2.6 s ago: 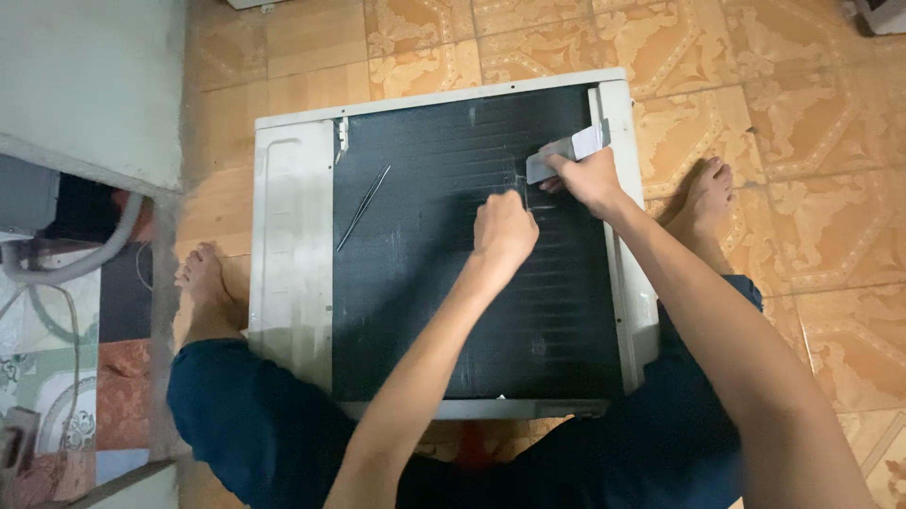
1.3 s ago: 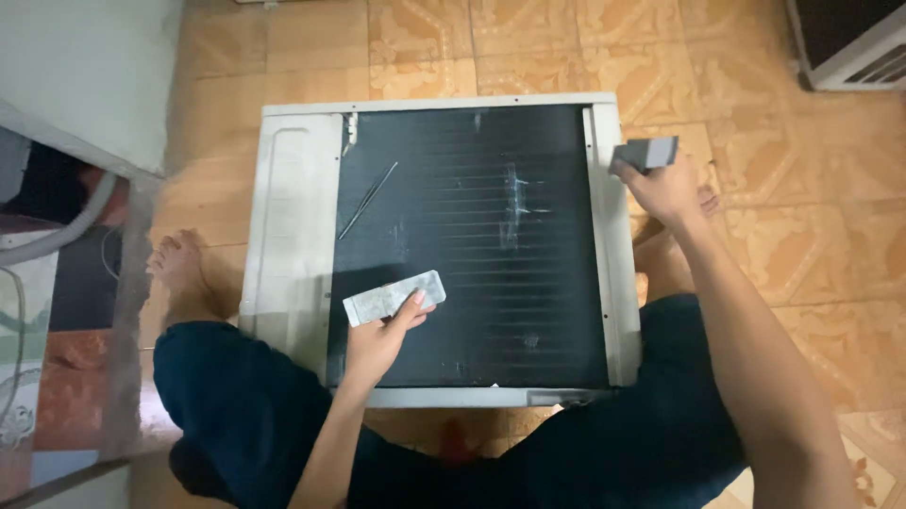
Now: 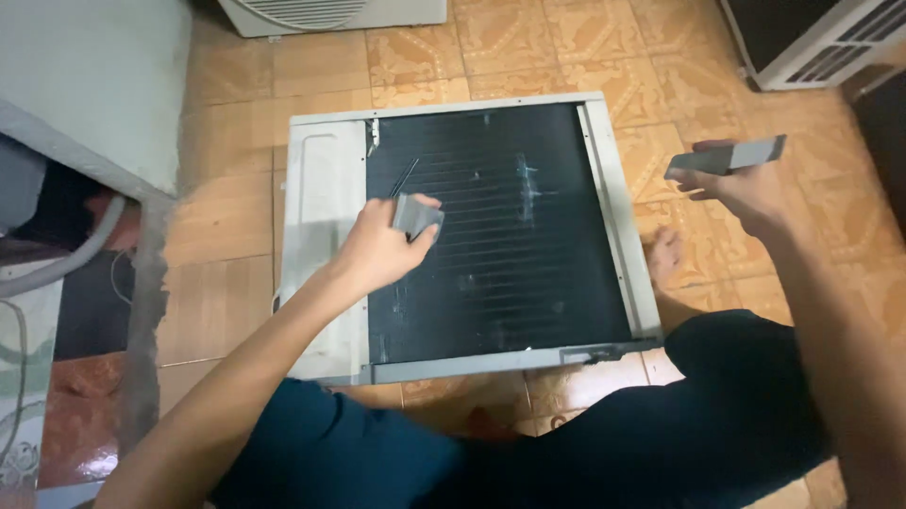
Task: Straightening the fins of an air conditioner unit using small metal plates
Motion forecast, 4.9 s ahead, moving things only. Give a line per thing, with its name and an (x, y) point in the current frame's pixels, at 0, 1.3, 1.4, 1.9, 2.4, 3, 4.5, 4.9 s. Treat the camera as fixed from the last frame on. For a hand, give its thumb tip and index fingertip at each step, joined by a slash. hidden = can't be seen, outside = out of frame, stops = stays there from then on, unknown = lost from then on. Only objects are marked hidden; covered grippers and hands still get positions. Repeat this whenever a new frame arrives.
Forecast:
gray metal plate with white label: (725, 158) (702, 119) (694, 139) (674, 131) (650, 134) (655, 163) (622, 188) (606, 192)
plain gray metal plate: (418, 218) (376, 187) (391, 195) (400, 205) (342, 226) (226, 228) (266, 300) (244, 307)
left hand: (427, 228)/(436, 212) (400, 203)/(403, 181) (409, 200)/(415, 176) (415, 215)/(423, 193) (361, 236)/(364, 213) (235, 234)/(233, 211) (273, 305)/(269, 311) (252, 320)/(246, 325)
right hand: (682, 182)/(693, 150) (662, 148)/(678, 113) (659, 156)/(671, 121) (635, 158)/(655, 120) (620, 159)/(631, 124) (651, 176)/(641, 178) (597, 182)/(623, 199) (580, 194)/(617, 199)

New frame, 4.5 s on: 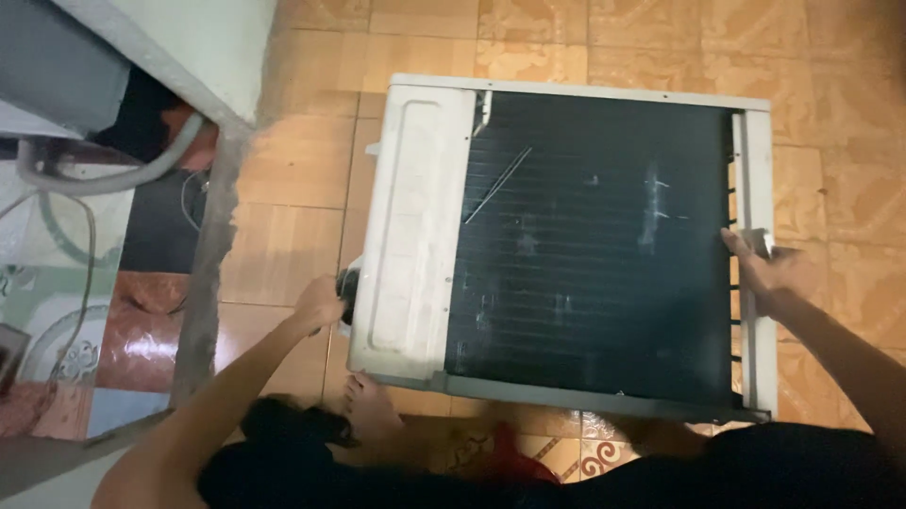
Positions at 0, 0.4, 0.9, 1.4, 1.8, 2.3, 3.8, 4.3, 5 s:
gray metal plate with white label: (756, 243) (737, 244) (735, 255) (785, 257) (838, 240) outside (728, 227) (719, 221) (699, 187)
plain gray metal plate: (341, 287) (321, 292) (301, 294) (293, 202) (356, 255) (520, 257) (651, 199) (654, 197) (659, 189)
white air conditioner unit with dark fins: (563, 247) (544, 245) (531, 251) (504, 265) stops
left hand: (349, 295)/(342, 298) (327, 307)/(319, 310) (313, 309)/(301, 308) (296, 235)/(290, 229) (368, 218)/(355, 182) (535, 215)/(526, 171) (654, 219)/(664, 180) (650, 223)/(673, 162) (653, 220)/(672, 157)
right hand: (730, 232)/(751, 254) (707, 242)/(743, 251) (705, 247)/(727, 274) (793, 233)/(752, 237) (891, 212)/(825, 215) outside/(904, 174) (736, 218)/(715, 214) (726, 211)/(707, 213) (701, 176)/(693, 208)

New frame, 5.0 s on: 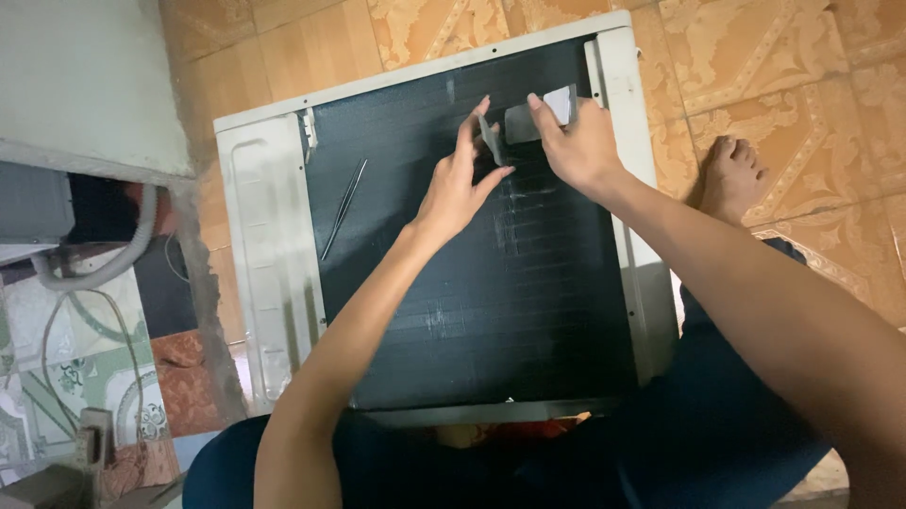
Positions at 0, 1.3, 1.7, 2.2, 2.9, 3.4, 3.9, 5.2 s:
gray metal plate with white label: (541, 116) (531, 110) (516, 101) (498, 97) (509, 99) (514, 102) (523, 106) (539, 113)
left hand: (506, 172)/(483, 100) (502, 173)/(486, 111) (503, 174)/(483, 110) (498, 171)/(479, 114) (503, 169)/(487, 118) (501, 162)/(485, 118) (509, 161)/(480, 112) (486, 142)/(486, 150)
right hand: (536, 103)/(546, 142) (524, 97)/(536, 139) (509, 94)/(514, 82) (498, 104)/(509, 109) (508, 108)/(511, 115) (496, 123)/(524, 140) (491, 137)/(512, 140) (528, 125)/(527, 132)

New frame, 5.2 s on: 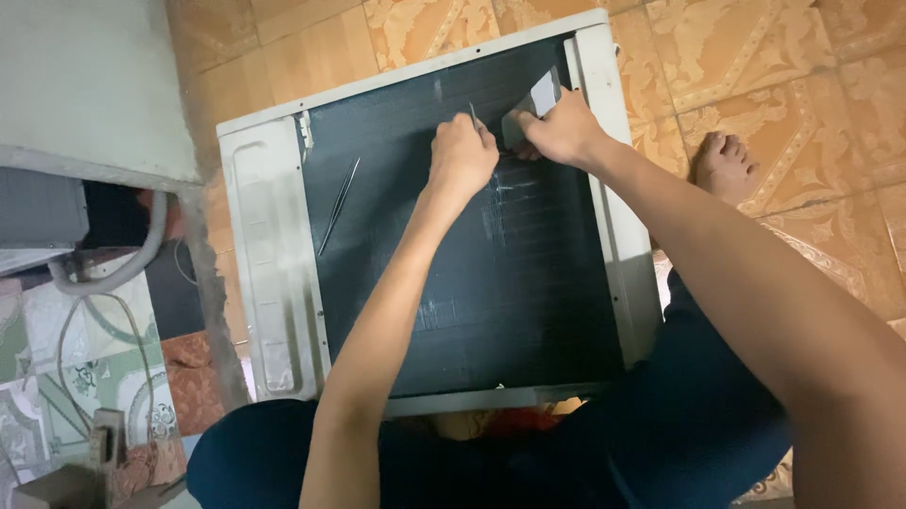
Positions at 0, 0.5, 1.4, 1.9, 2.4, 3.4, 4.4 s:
gray metal plate with white label: (532, 106) (516, 114) (518, 118) (520, 119) (529, 121) (524, 117) (520, 128)
plain gray metal plate: (476, 122) (470, 133) (474, 130) (476, 128) (481, 123) (476, 121) (478, 141)
left hand: (481, 136)/(482, 145) (480, 142)/(485, 151) (485, 139)/(476, 154) (485, 136)/(476, 147) (489, 133)/(484, 145) (489, 134)/(474, 142) (485, 154)/(477, 164)
right hand: (522, 118)/(521, 126) (509, 124)/(509, 128) (512, 140)/(512, 143) (492, 142)/(511, 134) (502, 136)/(505, 140) (512, 139)/(512, 146) (514, 140)/(517, 146)

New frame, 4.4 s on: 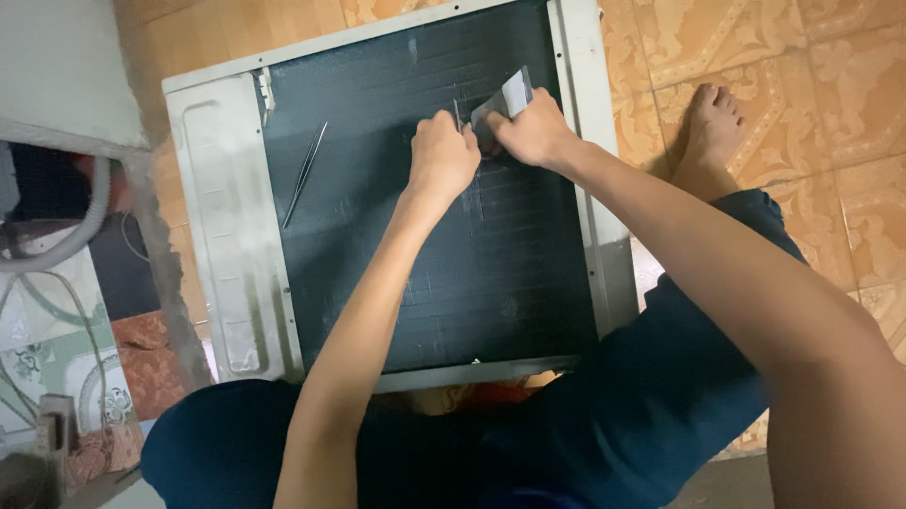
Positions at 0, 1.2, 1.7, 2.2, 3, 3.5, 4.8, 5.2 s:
gray metal plate with white label: (501, 105) (519, 112) (510, 114) (493, 121) (518, 122) (516, 131) (525, 110) (519, 88)
plain gray metal plate: (459, 117) (462, 113) (465, 118) (465, 132) (469, 129) (471, 135) (454, 126) (448, 100)
left hand: (466, 130)/(458, 141) (471, 129)/(464, 140) (470, 138)/(462, 146) (473, 150)/(467, 161) (474, 148)/(465, 157) (478, 153)/(469, 162) (468, 126)/(460, 148) (462, 98)/(451, 122)
right hand: (495, 117)/(497, 123) (503, 130)/(492, 144) (499, 134)/(497, 143) (488, 143)/(498, 153) (506, 140)/(502, 146) (498, 151)/(497, 161) (506, 120)/(507, 110) (499, 93)/(504, 95)

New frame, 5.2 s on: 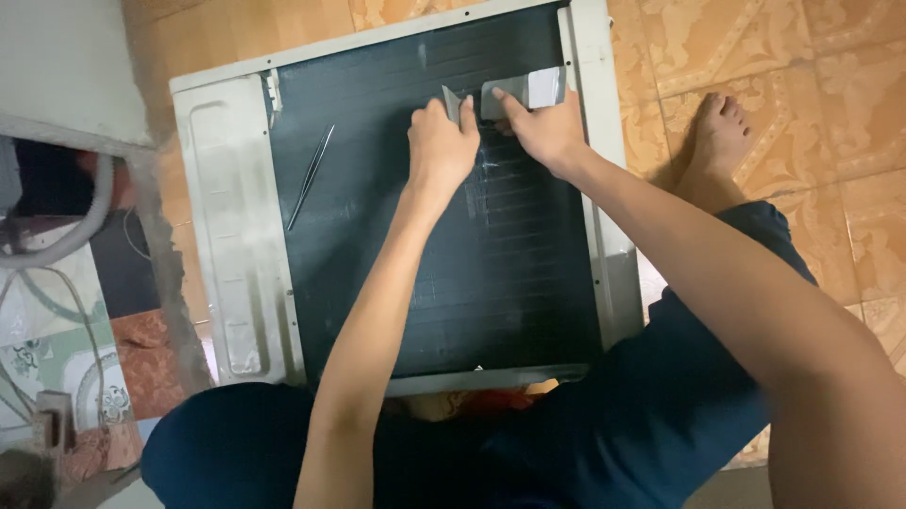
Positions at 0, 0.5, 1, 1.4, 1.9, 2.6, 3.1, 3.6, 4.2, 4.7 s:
gray metal plate with white label: (524, 93) (518, 94) (517, 94) (514, 96) (482, 69) (497, 84) (518, 64) (510, 80) (513, 84) (521, 81)
plain gray metal plate: (452, 105) (450, 90) (455, 86) (454, 84) (451, 79) (451, 84) (449, 87) (449, 95) stops
left hand: (466, 103)/(454, 127) (463, 94)/(454, 116) (466, 92)/(459, 112) (465, 93)/(459, 113) (465, 94)/(458, 109) (464, 94)/(449, 108) (462, 97)/(450, 110) (465, 104)/(448, 118) stops
right hand: (503, 98)/(508, 101) (499, 98)/(509, 104) (497, 97)/(506, 110) (496, 98)/(504, 115) (473, 98)/(476, 86) (483, 118)/(482, 118) (505, 85)/(498, 80) (498, 101)/(489, 93) (503, 115)/(493, 118) (506, 99)/(490, 98)

